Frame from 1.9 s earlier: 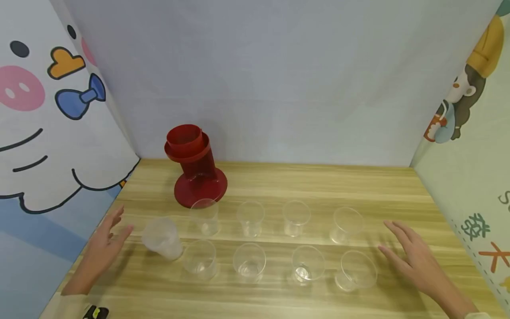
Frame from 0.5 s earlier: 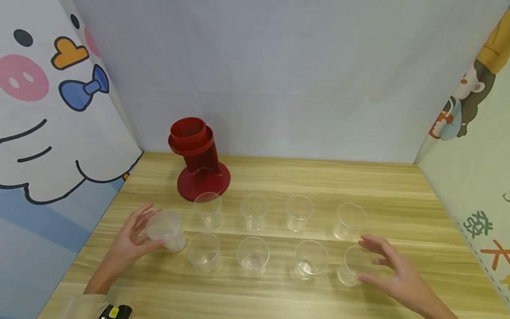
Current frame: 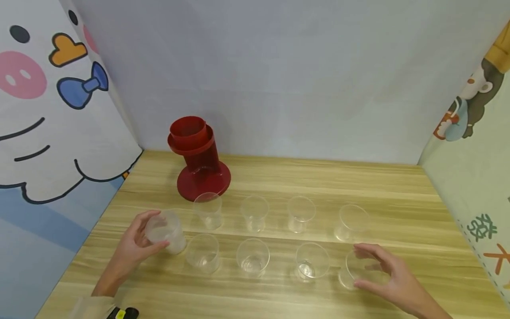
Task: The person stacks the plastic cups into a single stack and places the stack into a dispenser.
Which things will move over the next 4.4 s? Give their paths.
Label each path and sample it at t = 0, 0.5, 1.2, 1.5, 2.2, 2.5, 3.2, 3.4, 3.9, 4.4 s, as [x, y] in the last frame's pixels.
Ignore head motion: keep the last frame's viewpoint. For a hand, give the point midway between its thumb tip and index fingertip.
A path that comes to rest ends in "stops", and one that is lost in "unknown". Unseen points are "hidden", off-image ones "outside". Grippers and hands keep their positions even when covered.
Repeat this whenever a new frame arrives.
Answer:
clear plastic cup: [359, 269] [359, 269] [357, 262] [358, 259] [361, 256] [354, 252] [317, 240] [310, 237] [292, 225] [271, 224]
right hand: [347, 256] [350, 260] [346, 253] [348, 249] [352, 246] [345, 244] [306, 233] [300, 228] [281, 217] [260, 217]

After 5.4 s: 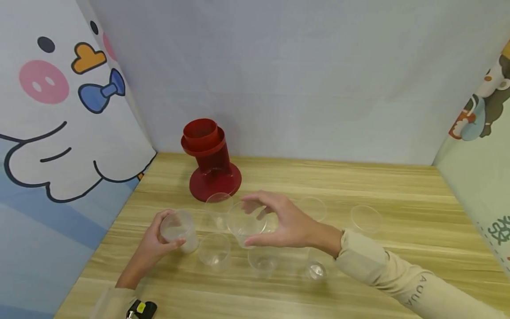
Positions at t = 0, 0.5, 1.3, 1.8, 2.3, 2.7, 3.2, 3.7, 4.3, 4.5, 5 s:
clear plastic cup: [248, 222] [238, 220] [224, 214] [210, 212] [198, 211] [189, 210] [173, 212] [170, 214] [173, 225] [174, 227] [176, 230]
right hand: [240, 218] [233, 217] [219, 208] [206, 204] [195, 204] [186, 202] [170, 202] [164, 204] [171, 212] [173, 215] [176, 223]

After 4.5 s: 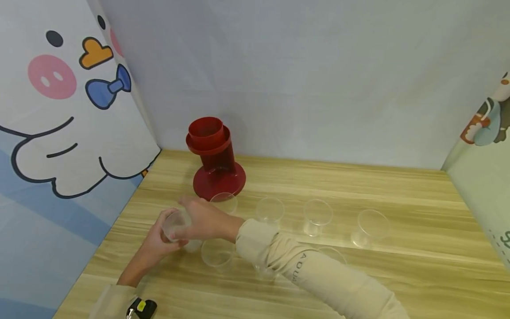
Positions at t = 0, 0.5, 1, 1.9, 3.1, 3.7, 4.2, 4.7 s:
right hand: [176, 214] [179, 222] [183, 213] [192, 221] [241, 212] [263, 211] [285, 211] [311, 208]

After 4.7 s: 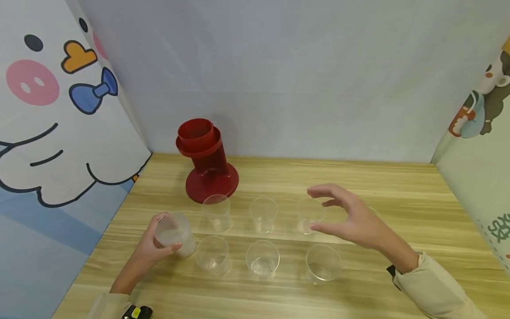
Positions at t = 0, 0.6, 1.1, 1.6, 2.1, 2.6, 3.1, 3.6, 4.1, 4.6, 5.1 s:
right hand: [304, 206] [332, 204] [345, 205] [356, 210] [363, 212] [361, 214] [356, 216] [355, 217] [359, 217] [359, 216] [356, 213]

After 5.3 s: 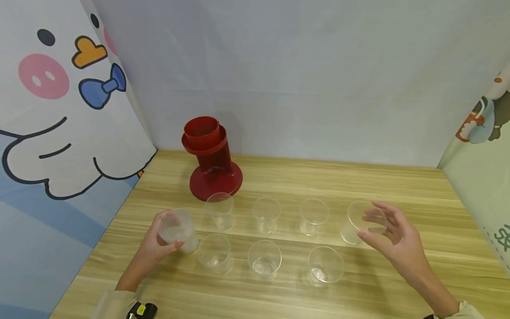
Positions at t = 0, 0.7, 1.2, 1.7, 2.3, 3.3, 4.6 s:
clear plastic cup: [363, 222] [349, 220] [340, 219] [327, 219] [309, 218] [279, 218] [249, 212]
right hand: [358, 215] [344, 213] [334, 211] [321, 211] [303, 210] [274, 209] [244, 203]

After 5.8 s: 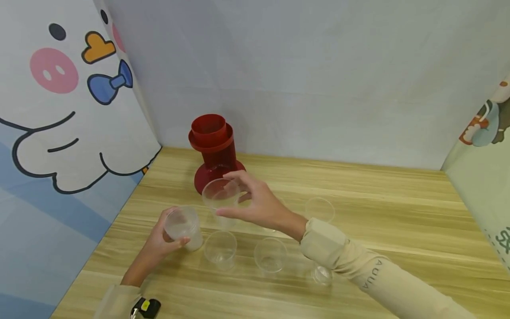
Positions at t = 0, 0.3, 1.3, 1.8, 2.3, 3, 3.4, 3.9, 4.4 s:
clear plastic cup: [222, 199] [215, 199] [185, 197] [172, 204] [172, 219] [180, 226] stops
right hand: [221, 193] [214, 192] [187, 188] [173, 193] [172, 205] [180, 215] [182, 215] [190, 210] [203, 211]

